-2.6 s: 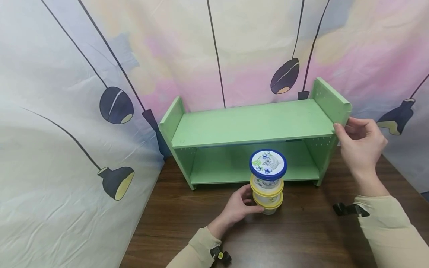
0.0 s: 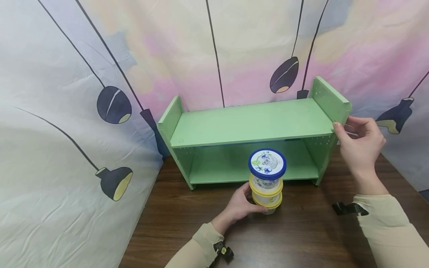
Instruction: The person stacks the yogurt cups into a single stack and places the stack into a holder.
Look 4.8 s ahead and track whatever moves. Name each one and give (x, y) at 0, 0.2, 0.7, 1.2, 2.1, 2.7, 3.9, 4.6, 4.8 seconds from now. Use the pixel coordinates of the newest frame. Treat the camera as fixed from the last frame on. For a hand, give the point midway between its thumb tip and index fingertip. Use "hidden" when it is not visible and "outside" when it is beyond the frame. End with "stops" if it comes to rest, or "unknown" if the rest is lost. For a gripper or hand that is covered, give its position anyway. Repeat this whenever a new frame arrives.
stack of three yogurt cups with blue and yellow lids: (267, 182) (267, 182) (267, 183) (263, 180) (258, 172) (246, 152) (236, 107) (241, 95) (241, 95)
left hand: (260, 197) (261, 198) (260, 197) (257, 194) (253, 188) (244, 172) (236, 132) (239, 119) (239, 118)

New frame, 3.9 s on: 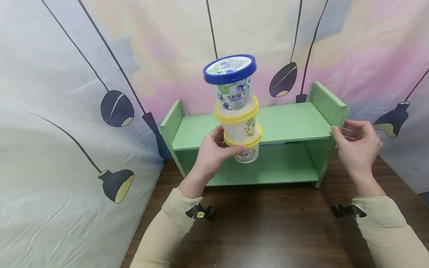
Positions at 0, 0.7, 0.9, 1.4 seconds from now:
stack of three yogurt cups with blue and yellow lids: (237, 111) (241, 99) (241, 99) (245, 94)
left hand: (236, 135) (240, 123) (239, 121) (240, 115)

